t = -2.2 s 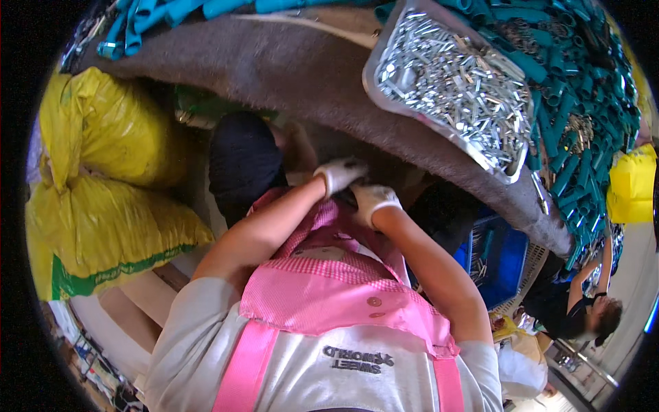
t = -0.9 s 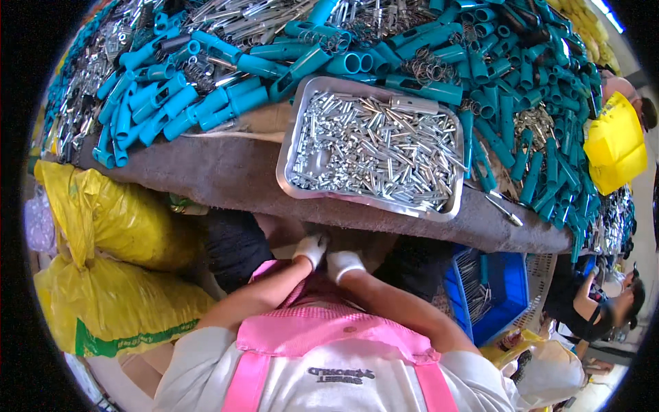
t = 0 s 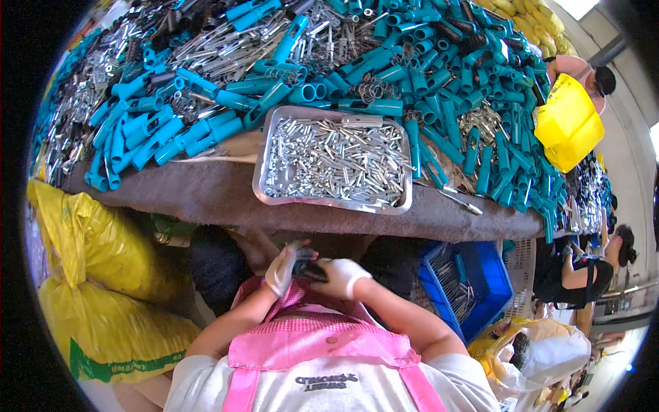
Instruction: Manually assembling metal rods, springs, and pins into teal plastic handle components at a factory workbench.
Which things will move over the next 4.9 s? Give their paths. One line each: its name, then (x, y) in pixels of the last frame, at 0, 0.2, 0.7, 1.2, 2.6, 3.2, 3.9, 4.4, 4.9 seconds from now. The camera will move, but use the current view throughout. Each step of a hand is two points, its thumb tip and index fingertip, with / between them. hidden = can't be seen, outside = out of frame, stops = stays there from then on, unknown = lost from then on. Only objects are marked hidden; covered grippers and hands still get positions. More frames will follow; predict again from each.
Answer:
teal pistol-grip handle: hidden (327, 267) (306, 314) (345, 350) (433, 193) (417, 117) (461, 84) (415, 127) (335, 178)
black grip sleeve: (307, 270) (297, 265) (284, 256) (314, 267) (314, 118) (326, 119) (353, 119) (319, 69) (246, 69)
teal slotted plastic tube: hidden hidden hidden hidden hidden hidden (386, 111) (297, 109) (288, 93)
slotted steel tube: hidden hidden hidden hidden hidden hidden hidden (272, 155) (316, 122)
left hand: (293, 248)/(307, 243) (303, 274)/(299, 253) (299, 274)/(292, 252) (310, 287)/(306, 260) (302, 136)/(319, 102) (327, 140)/(323, 111) (356, 140)/(341, 112) (317, 73)/(314, 89) (276, 67)/(262, 72)
right hand: (313, 287)/(321, 270) (349, 284)/(349, 267) (366, 310)/(341, 250) (432, 142)/(374, 129) (392, 123)/(366, 118) (436, 100)/(398, 96) (402, 81)/(392, 85) (419, 105)/(409, 105) (346, 140)/(335, 141)

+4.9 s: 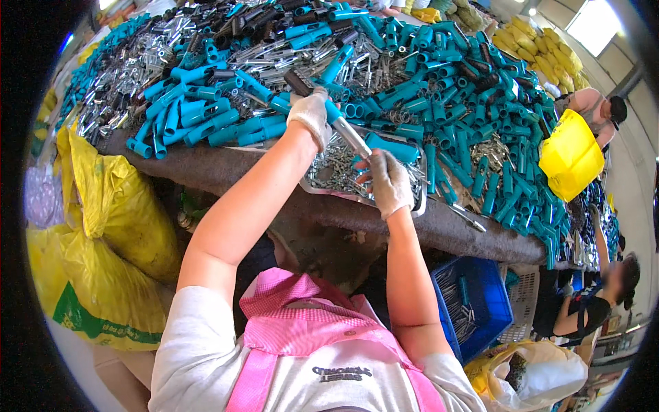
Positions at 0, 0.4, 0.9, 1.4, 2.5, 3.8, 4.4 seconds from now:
black grip sleeve: (298, 84) (283, 102) (277, 104) (267, 105) (371, 152) (412, 134) (412, 134)
teal slotted plastic tube: (331, 110) (320, 121) (314, 124) (302, 124) (342, 177) (339, 152) (335, 145)
slotted steel tube: (352, 137) (343, 142) (334, 142) (323, 145) (312, 200) (307, 175) (305, 157)
left hand: (324, 87)/(311, 89) (307, 101)/(311, 106) (305, 107)/(296, 106) (293, 107)/(288, 107) (361, 171)/(360, 135) (316, 147)/(325, 163) (330, 155)/(325, 139)
right hand: (376, 153)/(365, 154) (355, 160)/(371, 145) (349, 161)/(360, 145) (339, 168)/(350, 150) (380, 133)/(375, 124) (359, 117)/(354, 123) (362, 116)/(349, 125)

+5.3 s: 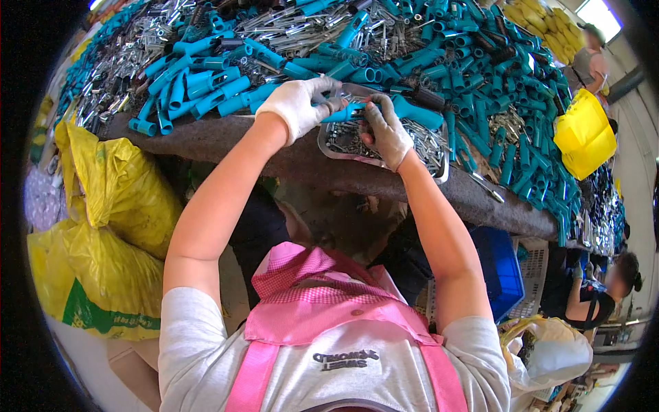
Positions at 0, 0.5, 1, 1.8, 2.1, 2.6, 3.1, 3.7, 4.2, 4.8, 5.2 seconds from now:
teal slotted plastic tube: (344, 112) (410, 63) (404, 67) (396, 71) stops
slotted steel tube: (329, 101) (330, 111) (328, 119) (317, 125) (293, 112) (305, 119) (328, 128) (275, 136) (322, 134) (330, 117) (327, 138)
left hand: (342, 107)/(335, 88) (331, 109)/(327, 103) (319, 119)/(333, 123) (323, 120)/(329, 116) (305, 106)/(313, 120) (323, 113)/(329, 124) (337, 119)/(350, 123) (267, 136)/(281, 126) (326, 121)/(334, 128) (338, 111)/(342, 126) (334, 124)/(343, 130)
right hand: (367, 111)/(365, 104) (389, 87)/(411, 63) (392, 59)/(390, 64) (357, 100)/(339, 98) (341, 108)/(320, 107) (346, 113)/(329, 110) (371, 111)/(357, 108) (350, 71)/(340, 77) (350, 106)/(340, 107) (366, 103)/(349, 112) (384, 99)/(373, 99)

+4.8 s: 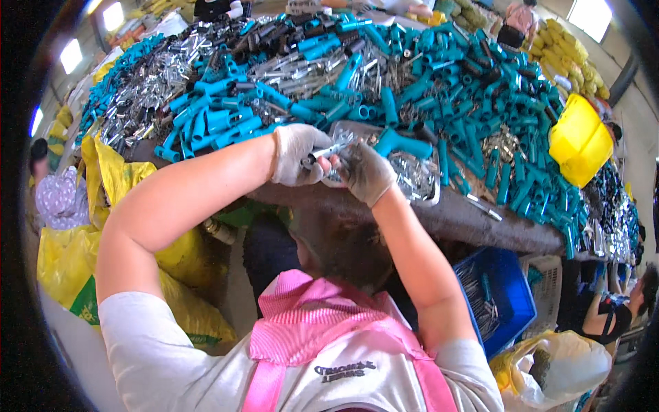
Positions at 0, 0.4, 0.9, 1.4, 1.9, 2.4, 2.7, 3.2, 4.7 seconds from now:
slotted steel tube: (328, 151) (323, 169) (333, 227) (353, 257) (348, 264) (289, 190) (287, 153) (291, 157) (310, 202)
left hand: (333, 146)/(337, 158) (328, 156)/(337, 161) (338, 225)/(346, 221) (346, 223)/(349, 216) (345, 248)/(350, 247) (300, 186)/(300, 183) (294, 156)/(287, 145) (300, 163)/(288, 146) (305, 205)/(310, 192)
right hand: (360, 138)/(346, 147) (375, 133)/(365, 134) (357, 203)/(350, 198) (362, 285)/(354, 287) (432, 261)/(434, 249) (422, 267)/(417, 255) (346, 130)/(347, 127) (326, 89)/(328, 90) (379, 169)/(375, 163)

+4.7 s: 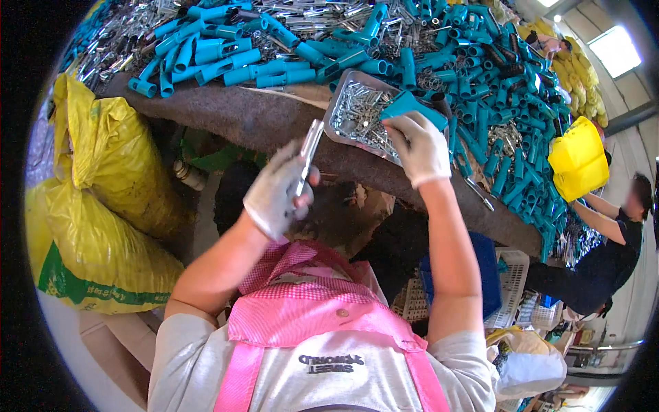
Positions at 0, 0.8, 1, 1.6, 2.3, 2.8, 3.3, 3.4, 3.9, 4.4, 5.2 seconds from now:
slotted steel tube: (308, 154) hidden hidden (264, 102) stops
thin steel rod: hidden hidden (421, 117) (399, 171) (403, 200) (401, 213) (467, 265) (472, 265) hidden hidden hidden
flat steel rod with eyelet: hidden hidden hidden hidden hidden hidden hidden hidden hidden (461, 255) (406, 221)
left hand: (304, 158)/(310, 142) (357, 93)/(382, 97) (360, 92)/(381, 95) (365, 189)/(379, 181) (370, 206)/(384, 206) (371, 217)/(379, 212) (377, 241)/(378, 233) (375, 242)/(377, 235) (344, 231)/(348, 228) (348, 229)/(351, 226) (235, 126)/(234, 113)
right hand: (394, 132)/(390, 124) (403, 114)/(402, 100) (428, 120)/(430, 111) (420, 162)/(414, 157) (419, 192)/(415, 183) (383, 222)/(378, 207) (465, 269)/(461, 265) (474, 273)/(472, 268) (427, 248)/(433, 246) (456, 256)/(455, 254) (405, 243)/(399, 236)

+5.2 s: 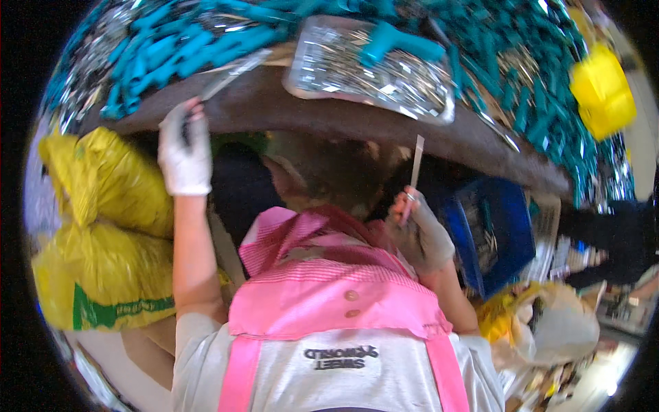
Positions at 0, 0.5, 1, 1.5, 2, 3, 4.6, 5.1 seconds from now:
black grip sleeve: (440, 35) (440, 35) (440, 35) (440, 35) (440, 35) (440, 35) (440, 35) (460, 45)
slotted steel tube: (221, 82) (254, 65) (296, 182) (324, 194) (327, 211) (344, 224) (303, 194) (290, 187)
flat steel rod with eyelet: (414, 175) (372, 153) (376, 146) (384, 177) (383, 197) (379, 211) hidden hidden
left hand: (197, 114)/(193, 101) (247, 71)/(243, 63) (284, 171)/(302, 165) (313, 203)/(328, 186) (330, 214)/(346, 200) (340, 233)/(361, 214) (297, 190)/(311, 179) (283, 183)/(296, 168)
right hand: (416, 201)/(408, 193) (394, 183)/(397, 173) (410, 163)/(413, 150) (416, 181)/(417, 170) (394, 204)/(394, 194) (382, 218)/(382, 208) (373, 128)/(367, 124) (464, 54)/(461, 31)

